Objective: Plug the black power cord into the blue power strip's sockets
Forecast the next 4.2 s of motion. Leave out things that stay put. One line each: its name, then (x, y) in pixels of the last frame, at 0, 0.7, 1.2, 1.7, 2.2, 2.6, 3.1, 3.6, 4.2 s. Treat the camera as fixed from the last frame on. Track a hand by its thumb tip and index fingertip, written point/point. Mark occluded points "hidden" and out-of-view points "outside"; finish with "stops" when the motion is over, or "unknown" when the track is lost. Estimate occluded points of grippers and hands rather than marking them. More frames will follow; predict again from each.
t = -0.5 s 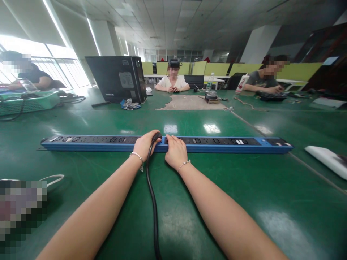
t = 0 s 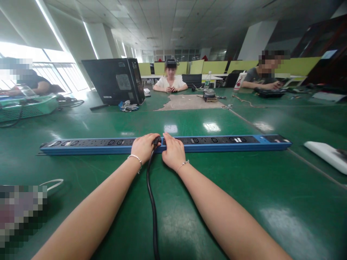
black power cord: (152, 195) (154, 199) (154, 196) (205, 198) (198, 197) (194, 199) (194, 199) (198, 194) (247, 200)
right hand: (166, 150)/(162, 134) (155, 142)/(151, 136) (156, 139)/(153, 134) (189, 135)/(186, 131) (182, 138)/(178, 133) (183, 139)/(180, 134) (184, 140)/(182, 133) (192, 130)/(190, 126) (226, 135)/(227, 136)

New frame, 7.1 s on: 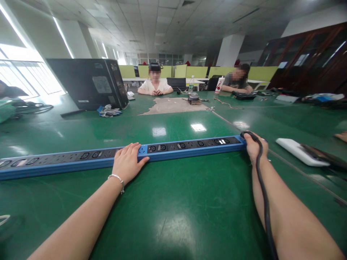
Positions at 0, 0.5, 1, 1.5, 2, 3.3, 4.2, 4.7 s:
black power cord: (264, 189) (264, 193) (264, 194) (264, 196) (259, 199) (229, 203) (216, 202) (197, 205)

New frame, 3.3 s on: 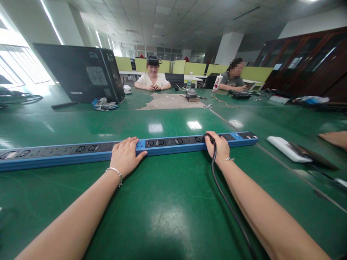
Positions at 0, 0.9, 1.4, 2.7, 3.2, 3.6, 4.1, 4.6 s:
black power cord: (222, 194) (210, 193) (193, 196) (180, 196) (182, 198) (185, 199) (162, 197) (159, 198)
left hand: (145, 151)/(139, 140) (145, 151)/(139, 140) (146, 151)/(139, 140) (145, 151)/(140, 140) (145, 151)/(140, 140) (146, 152)/(136, 138) (142, 152)/(132, 135) (115, 148)/(117, 139)
right hand: (207, 137)/(206, 132) (187, 135)/(186, 129) (169, 136)/(169, 133) (169, 141)/(168, 136) (169, 142)/(169, 136) (170, 141)/(169, 134) (140, 141)/(141, 134) (137, 141)/(137, 134)

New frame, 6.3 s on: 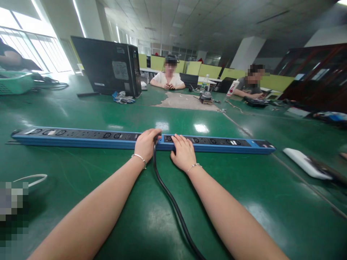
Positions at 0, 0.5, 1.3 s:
black power cord: (168, 194) (121, 195) (122, 197)
left hand: (161, 136)/(163, 131) (126, 134)/(127, 126) (130, 138)/(132, 131)

